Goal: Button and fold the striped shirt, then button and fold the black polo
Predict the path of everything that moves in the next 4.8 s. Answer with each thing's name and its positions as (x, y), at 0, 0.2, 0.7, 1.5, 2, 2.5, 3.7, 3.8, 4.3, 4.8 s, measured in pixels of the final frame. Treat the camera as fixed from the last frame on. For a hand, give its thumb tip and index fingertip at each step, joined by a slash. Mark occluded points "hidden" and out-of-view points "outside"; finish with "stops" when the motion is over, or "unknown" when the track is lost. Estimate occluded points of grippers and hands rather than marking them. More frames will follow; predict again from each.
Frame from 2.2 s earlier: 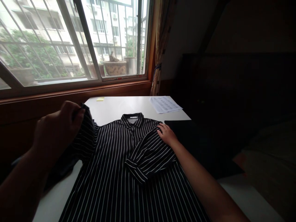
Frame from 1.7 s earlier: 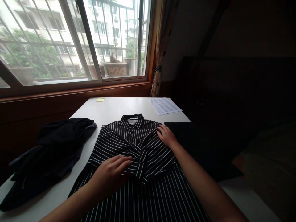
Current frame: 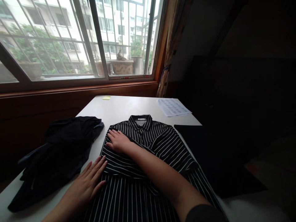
left hand: (105, 182)/(109, 163) (106, 183)/(108, 163) (104, 182)/(108, 163) (126, 136)/(124, 128) (140, 138)/(142, 133) (141, 132)/(144, 127) (135, 122)/(135, 121) (135, 122)/(135, 121) (135, 121)/(136, 118) (141, 124)/(141, 118)
right hand: (106, 144)/(107, 134) (106, 139)/(106, 130) (113, 136)/(112, 128) (145, 160)/(143, 146) (146, 160)/(144, 146) (147, 161)/(144, 147) (151, 123)/(149, 120) (150, 122)/(149, 120) (149, 120)/(149, 119) (145, 126)/(148, 120)

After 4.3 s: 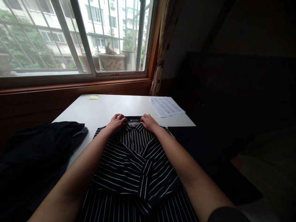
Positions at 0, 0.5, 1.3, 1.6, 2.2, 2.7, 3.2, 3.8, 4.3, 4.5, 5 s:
left hand: (125, 124)/(127, 120) (131, 128)/(132, 121) (121, 121)/(120, 116) (115, 124)/(113, 123) (107, 122)/(106, 120) (120, 130)/(118, 123) (120, 129)/(118, 121) (120, 149)/(123, 136) (104, 150)/(108, 140) (121, 166)/(127, 155) (129, 163)/(133, 154)
right hand: (141, 123)/(141, 121) (136, 129)/(139, 122) (135, 128)/(140, 121) (135, 128)/(140, 121) (137, 128)/(140, 120) (147, 130)/(150, 123) (148, 130)/(151, 122) (142, 167)/(138, 149) (143, 207)/(134, 181) (143, 206)/(134, 184) (145, 205)/(135, 190)

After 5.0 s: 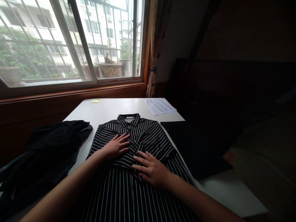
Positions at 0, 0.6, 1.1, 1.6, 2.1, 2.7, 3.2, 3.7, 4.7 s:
left hand: (127, 150)/(131, 143) (120, 153)/(126, 143) (111, 141)/(114, 132) (120, 159)/(122, 145) (121, 150)/(123, 140) (114, 132)/(113, 125) (121, 133)/(123, 126) (143, 140)/(146, 132) (120, 132)/(121, 125)

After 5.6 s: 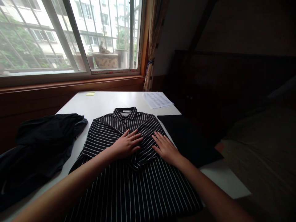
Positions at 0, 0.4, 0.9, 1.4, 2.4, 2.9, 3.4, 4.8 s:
black shirt with white stripes: (128, 165) (126, 163) (124, 155) (124, 154) (129, 157) (145, 159) (147, 162) (145, 163)
right hand: (153, 147)/(152, 136) (151, 146)/(150, 134) (147, 138)/(146, 129) (160, 147)/(161, 137) (188, 160)/(184, 144) (191, 130)/(187, 119) (178, 124)/(175, 115) (185, 121)/(187, 121)

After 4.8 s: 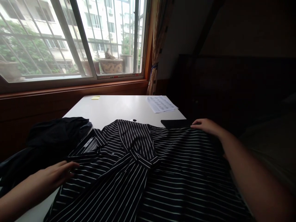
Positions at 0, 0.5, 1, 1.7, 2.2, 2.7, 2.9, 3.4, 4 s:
black shirt with white stripes: (148, 170) (149, 170) (146, 170) (146, 167) (142, 154) stops
left hand: (75, 169)/(81, 161) (103, 132)/(101, 130) (86, 144)/(84, 144) (109, 124)/(108, 125) (106, 119)/(106, 119) (112, 123)/(114, 118) (116, 134)/(119, 128) (114, 145)/(118, 136) (131, 161)/(136, 149)
right hand: (191, 127)/(192, 127) (200, 137)/(201, 137) (188, 123)/(189, 124) (185, 122)/(185, 123) (177, 115)/(176, 115) (180, 121)/(183, 119) (186, 130)/(188, 124) (192, 133)/(188, 126) (204, 150)/(205, 149)

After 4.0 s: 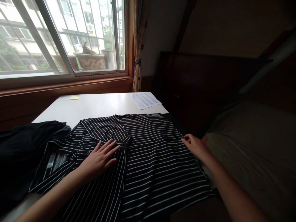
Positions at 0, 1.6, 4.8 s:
left hand: (115, 161)/(120, 147) (118, 191)/(129, 176) unknown
right hand: (182, 139)/(183, 138) (188, 144)/(186, 138) unknown

